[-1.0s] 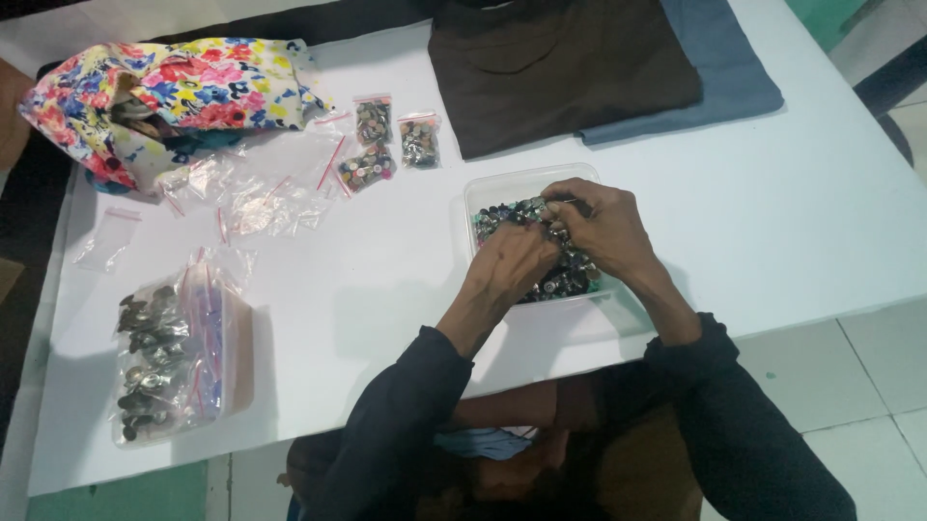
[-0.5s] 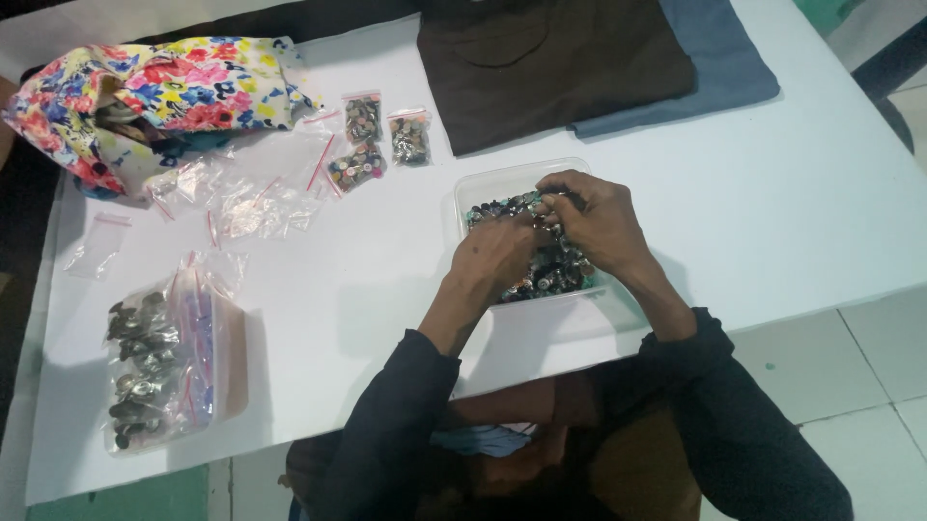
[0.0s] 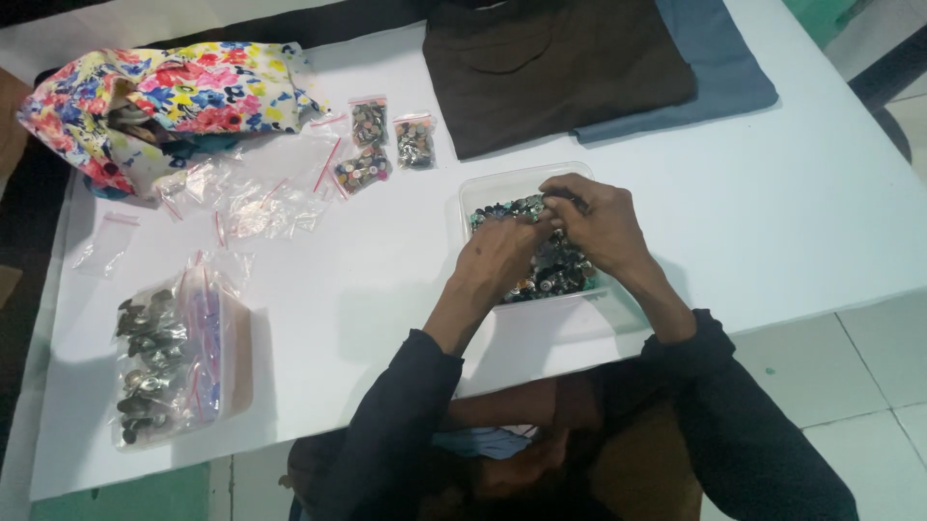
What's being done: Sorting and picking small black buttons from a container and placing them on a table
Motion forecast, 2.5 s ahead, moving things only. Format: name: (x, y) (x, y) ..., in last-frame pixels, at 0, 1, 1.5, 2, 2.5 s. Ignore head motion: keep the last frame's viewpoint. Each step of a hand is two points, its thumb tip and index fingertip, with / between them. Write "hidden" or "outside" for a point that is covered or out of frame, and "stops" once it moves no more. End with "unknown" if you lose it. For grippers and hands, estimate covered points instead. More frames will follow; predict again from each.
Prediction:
left hand: (521, 240)/(544, 234) (356, 297)/(350, 292) (365, 306)/(359, 289) (359, 314)/(350, 284) (483, 261)/(516, 224)
right hand: (548, 200)/(539, 187) (378, 302)/(376, 296) (378, 299)/(381, 287) (407, 331)/(395, 321) (536, 236)/(526, 225)

